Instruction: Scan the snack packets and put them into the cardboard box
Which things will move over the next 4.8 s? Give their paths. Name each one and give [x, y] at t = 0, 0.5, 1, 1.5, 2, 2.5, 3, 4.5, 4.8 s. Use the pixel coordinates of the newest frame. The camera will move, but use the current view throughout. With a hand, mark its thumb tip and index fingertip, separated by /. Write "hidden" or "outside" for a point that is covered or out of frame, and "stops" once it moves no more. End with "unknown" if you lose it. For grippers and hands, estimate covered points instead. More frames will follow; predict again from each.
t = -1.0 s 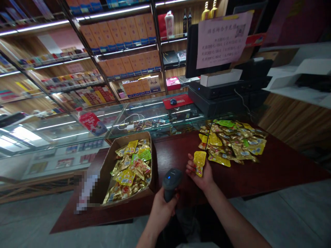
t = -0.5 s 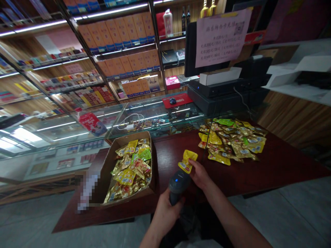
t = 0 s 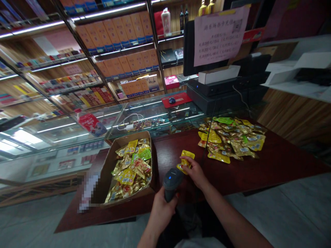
handheld barcode scanner: [172, 182] [176, 185] [174, 184] [166, 180] [164, 180] [166, 178] [166, 179] [165, 178] [163, 180]
yellow snack packet: [186, 161] [187, 163] [186, 162] [184, 156] [117, 167] stops
yellow snack packet: [219, 157] [219, 157] [219, 157] [219, 157] [219, 157] [219, 157] [212, 162] [182, 158] [167, 154]
left hand: [180, 193]/[177, 192] [179, 197]/[180, 193] [176, 196]/[178, 193] [175, 188]/[171, 189] [174, 188]/[170, 189] [175, 187]/[171, 188] [175, 188]/[171, 188] [176, 188]/[172, 189] [173, 187]/[170, 189]
right hand: [181, 165]/[180, 159] [184, 163]/[181, 161] [183, 165]/[178, 159] [179, 157]/[187, 145] [189, 150]/[186, 144] [216, 166]/[216, 157] [218, 167]/[218, 158] [183, 162]/[183, 157] [166, 157]/[168, 148]

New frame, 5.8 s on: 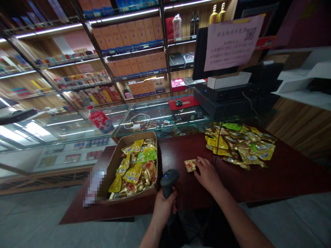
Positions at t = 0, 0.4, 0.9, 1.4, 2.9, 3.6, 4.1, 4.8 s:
handheld barcode scanner: [168, 181] [174, 180] [177, 175] [172, 177] [172, 179] [177, 171] [178, 173] [169, 178]
gold snack packet: [191, 165] [196, 157] [195, 159] [196, 157] [129, 147] stops
yellow snack packet: [212, 141] [212, 141] [212, 141] [212, 141] [193, 159] [191, 156] [192, 156] [154, 146]
left hand: [178, 189]/[174, 189] [184, 190]/[178, 190] [187, 186]/[183, 186] [182, 186]/[178, 185] [182, 188]/[178, 188] [188, 183]/[183, 181] [189, 186]/[184, 185] [178, 186]/[175, 186]
right hand: [197, 169]/[192, 162] [197, 160]/[195, 160] [197, 162]/[193, 160] [198, 162]/[197, 156] [192, 162]/[199, 151] [194, 158]/[201, 147] [195, 157]/[201, 148] [165, 143]/[170, 133]

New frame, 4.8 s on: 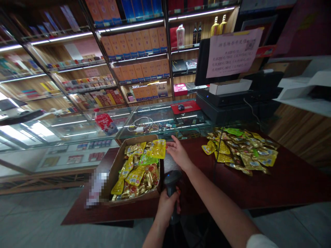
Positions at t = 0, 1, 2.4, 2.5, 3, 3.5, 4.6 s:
yellow snack packet: [158, 149] [141, 157] stops
yellow snack packet: [209, 147] [194, 168] [192, 171] [191, 170] [193, 168] [192, 167] [169, 155]
left hand: [181, 190]/[178, 190] [183, 191]/[179, 191] [184, 190]/[182, 188] [185, 190]/[182, 187] [185, 191]/[183, 189] [185, 194]/[183, 192] [183, 191]/[181, 191]
right hand: [169, 146]/[173, 136] [194, 166]/[194, 161] [193, 171]/[192, 164] [191, 174]/[189, 163] [194, 171]/[192, 164] [194, 170]/[192, 163] [170, 157]/[169, 150]

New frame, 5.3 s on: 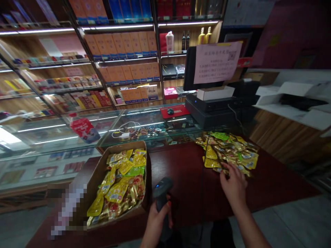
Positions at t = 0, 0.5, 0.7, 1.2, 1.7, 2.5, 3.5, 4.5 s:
gold snack packet: hidden hidden hidden [192, 168] [183, 167] [183, 167] [181, 169] [180, 175]
green snack packet: [220, 136] [220, 136] [215, 141] [193, 156] stops
right hand: [222, 171]/[223, 164] [208, 156]/[210, 145] [208, 164]/[208, 153] [205, 163]/[202, 159] [184, 171]/[184, 165] [183, 171]/[183, 164] [184, 172]/[182, 165] [182, 177]/[174, 169]

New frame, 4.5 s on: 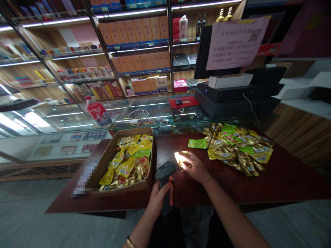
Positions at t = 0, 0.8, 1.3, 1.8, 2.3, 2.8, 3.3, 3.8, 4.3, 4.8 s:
handheld barcode scanner: [165, 174] [173, 170] [172, 170] [173, 170] [171, 168] [172, 168] [170, 175] [169, 180] stops
gold snack packet: [183, 160] [185, 157] [185, 159] [186, 159] [186, 158] [186, 159] [191, 165] [186, 155] [182, 157] [181, 159]
left hand: [170, 181]/[172, 180] [180, 179]/[176, 184] [181, 178]/[177, 185] [181, 179]/[176, 186] [178, 177]/[175, 185] [179, 176]/[176, 182] [177, 184]/[175, 186] [176, 189]/[172, 195] [175, 188]/[171, 189] [174, 192]/[170, 193]
right hand: [185, 162]/[177, 154] [186, 160]/[181, 151] [185, 159]/[181, 150] [185, 159]/[182, 150] [186, 160]/[181, 151] [186, 161]/[182, 152] [192, 162]/[188, 152] [187, 159]/[189, 151] [181, 168]/[179, 157] [181, 170]/[177, 157]

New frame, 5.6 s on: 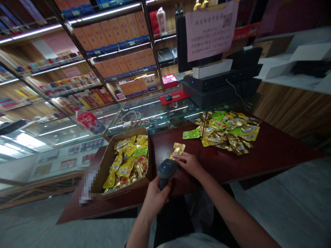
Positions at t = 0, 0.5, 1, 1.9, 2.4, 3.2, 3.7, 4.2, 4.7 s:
left hand: [173, 182]/[169, 183] [173, 183]/[170, 183] [171, 182]/[169, 184] [175, 177]/[170, 178] [174, 177]/[169, 179] [177, 177]/[171, 180] [175, 175]/[171, 177] [175, 177]/[171, 177] [174, 180]/[171, 182]
right hand: [176, 160]/[172, 157] [177, 162]/[171, 157] [177, 161]/[171, 155] [180, 159]/[174, 154] [181, 157]/[175, 150] [183, 158]/[175, 150] [183, 159]/[174, 150] [178, 160]/[173, 156] [179, 160]/[173, 154]

